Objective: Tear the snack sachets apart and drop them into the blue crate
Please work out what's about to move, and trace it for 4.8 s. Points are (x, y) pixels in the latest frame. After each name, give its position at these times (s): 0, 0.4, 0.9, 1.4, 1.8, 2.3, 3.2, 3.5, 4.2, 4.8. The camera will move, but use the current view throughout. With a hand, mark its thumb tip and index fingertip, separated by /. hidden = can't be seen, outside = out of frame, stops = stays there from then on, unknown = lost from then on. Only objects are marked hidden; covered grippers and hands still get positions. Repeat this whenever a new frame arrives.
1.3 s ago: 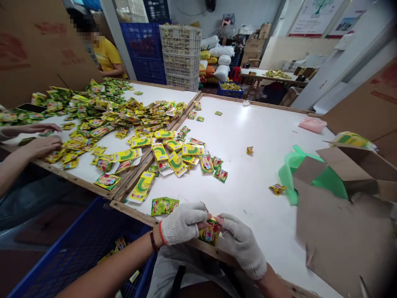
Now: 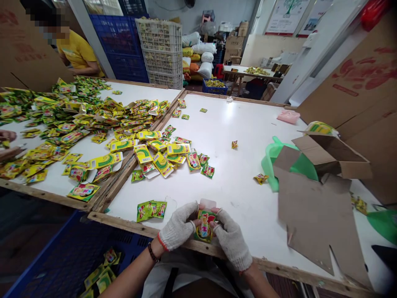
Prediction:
yellow-green snack box: (205, 225) (205, 227) (204, 229) (123, 260) hidden hidden hidden hidden hidden hidden
yellow-green snack box: (163, 164) (163, 164) (163, 164) (164, 166) (192, 192) (201, 226) (196, 228) (200, 207) hidden hidden
yellow-green snack box: (143, 153) (143, 153) (143, 153) (143, 153) (143, 153) (143, 153) (143, 153) (143, 153) (162, 168) (205, 220)
left hand: (202, 219)/(205, 208) (202, 210)/(204, 209) (203, 216)/(203, 222) (166, 172)/(172, 165) (192, 191)/(200, 184) (200, 214)/(200, 211) (196, 222)/(198, 225) (170, 184)/(177, 176) (165, 168)/(165, 167) (204, 212)/(198, 204)
right hand: (214, 221)/(211, 210) (214, 211)/(209, 210) (215, 220)/(208, 217) (181, 242)/(176, 226) (207, 208)/(210, 191) (211, 218)/(208, 211) (210, 225)/(203, 217) (211, 208)/(206, 206) (194, 212)/(192, 208) (214, 217)/(214, 203)

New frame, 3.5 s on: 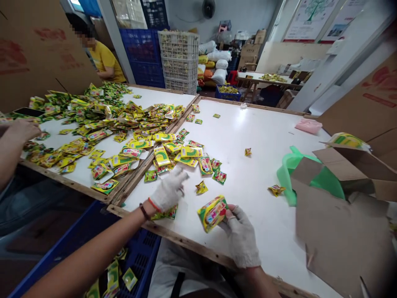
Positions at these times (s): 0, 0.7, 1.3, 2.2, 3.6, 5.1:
yellow-green snack box: (162, 156) (178, 171) (219, 227) (216, 233) hidden hidden
yellow-green snack box: hidden (179, 185) (177, 183) (177, 183) (220, 233) (167, 245)
left hand: (183, 187)/(190, 179) (180, 171)/(179, 169) (216, 218)/(210, 209) (215, 215)/(213, 220) (215, 222)/(215, 210) (166, 175)/(170, 163)
right hand: (224, 215)/(218, 212) (207, 217)/(204, 213) (226, 225)/(226, 210) (224, 218)/(219, 217) (230, 226)/(230, 217) (200, 233)/(197, 226)

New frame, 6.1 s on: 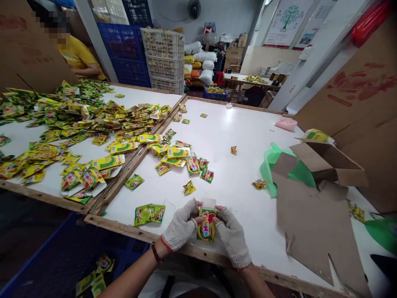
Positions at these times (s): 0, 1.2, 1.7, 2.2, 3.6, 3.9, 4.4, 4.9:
yellow-green snack box: hidden (107, 162) (151, 192) (203, 226) (197, 219) hidden hidden hidden
yellow-green snack box: hidden hidden hidden hidden hidden (99, 176) (169, 196) (207, 230)
left hand: (203, 218)/(203, 207) (193, 220)/(196, 206) unknown
right hand: (215, 218)/(214, 209) (215, 221)/(212, 218) (193, 226)/(190, 218) (209, 221)/(210, 205) (209, 217)/(207, 211) (184, 239)/(183, 226) (185, 231)/(190, 206) (215, 219)/(218, 207)

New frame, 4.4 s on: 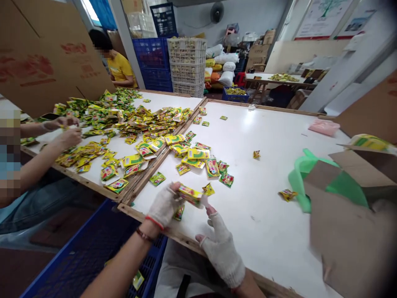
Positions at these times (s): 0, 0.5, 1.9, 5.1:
yellow-green snack box: (190, 195) (226, 235) (229, 239) hidden
heap of yellow-green snack boxes: (197, 156) (197, 156) (197, 156) (187, 173)
left hand: (179, 184)/(182, 185) (219, 221)/(216, 208) (230, 224)/(230, 228) (182, 154)/(181, 151)
right hand: (204, 232)/(209, 208) (235, 225)/(238, 213) (240, 228)/(233, 228) (206, 165)/(208, 167)

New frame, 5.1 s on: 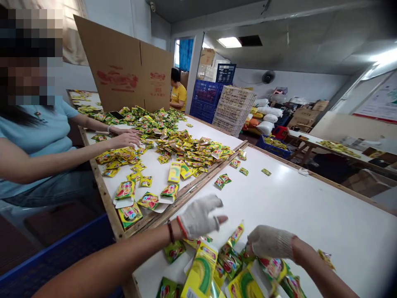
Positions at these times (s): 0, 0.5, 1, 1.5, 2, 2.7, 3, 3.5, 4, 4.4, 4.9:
yellow-green snack box: (130, 214) (130, 214) (130, 214) (130, 214) (129, 215) (159, 224) outside outside outside outside outside
yellow-green snack box: hidden hidden (201, 187) (210, 199) stops
heap of yellow-green snack boxes: (233, 269) (223, 258) (207, 271) (207, 271) (207, 271) outside outside outside stops
right hand: (248, 246)/(250, 250) (200, 229)/(202, 212) unknown

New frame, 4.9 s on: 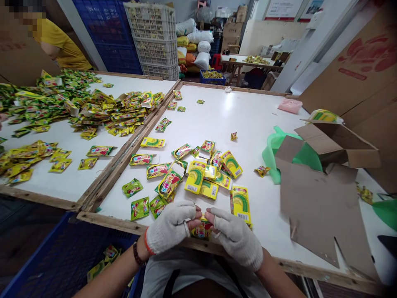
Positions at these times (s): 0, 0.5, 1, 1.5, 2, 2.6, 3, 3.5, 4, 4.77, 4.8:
yellow-green snack box: (202, 228) (109, 279) hidden hidden hidden hidden hidden hidden hidden hidden hidden
yellow-green snack box: (208, 190) (207, 186) (201, 205) (202, 224) (201, 224) (202, 224) (199, 218) hidden hidden hidden hidden
yellow-green snack box: (169, 184) (169, 184) (169, 184) (169, 184) (169, 184) (169, 184) (169, 184) (194, 204) (200, 221) (197, 223) (197, 223)
left hand: (199, 222)/(204, 223) (155, 224)/(150, 222) (202, 198)/(202, 186) (200, 212)/(201, 204) (200, 205)/(198, 213) (200, 208)/(197, 214) (191, 202)/(191, 192) (187, 200)/(185, 187) (197, 211)/(195, 198) (196, 204)/(195, 211) (197, 203)/(195, 210)
right hand: (216, 228)/(204, 214) (202, 181)/(204, 174) (209, 208)/(211, 202) (213, 215)/(208, 207) (210, 208)/(204, 206) (211, 209)/(205, 208) (210, 209)/(204, 203) (204, 200)/(209, 195) (211, 214)/(207, 205) (204, 207)/(200, 205) (204, 207)/(200, 204)

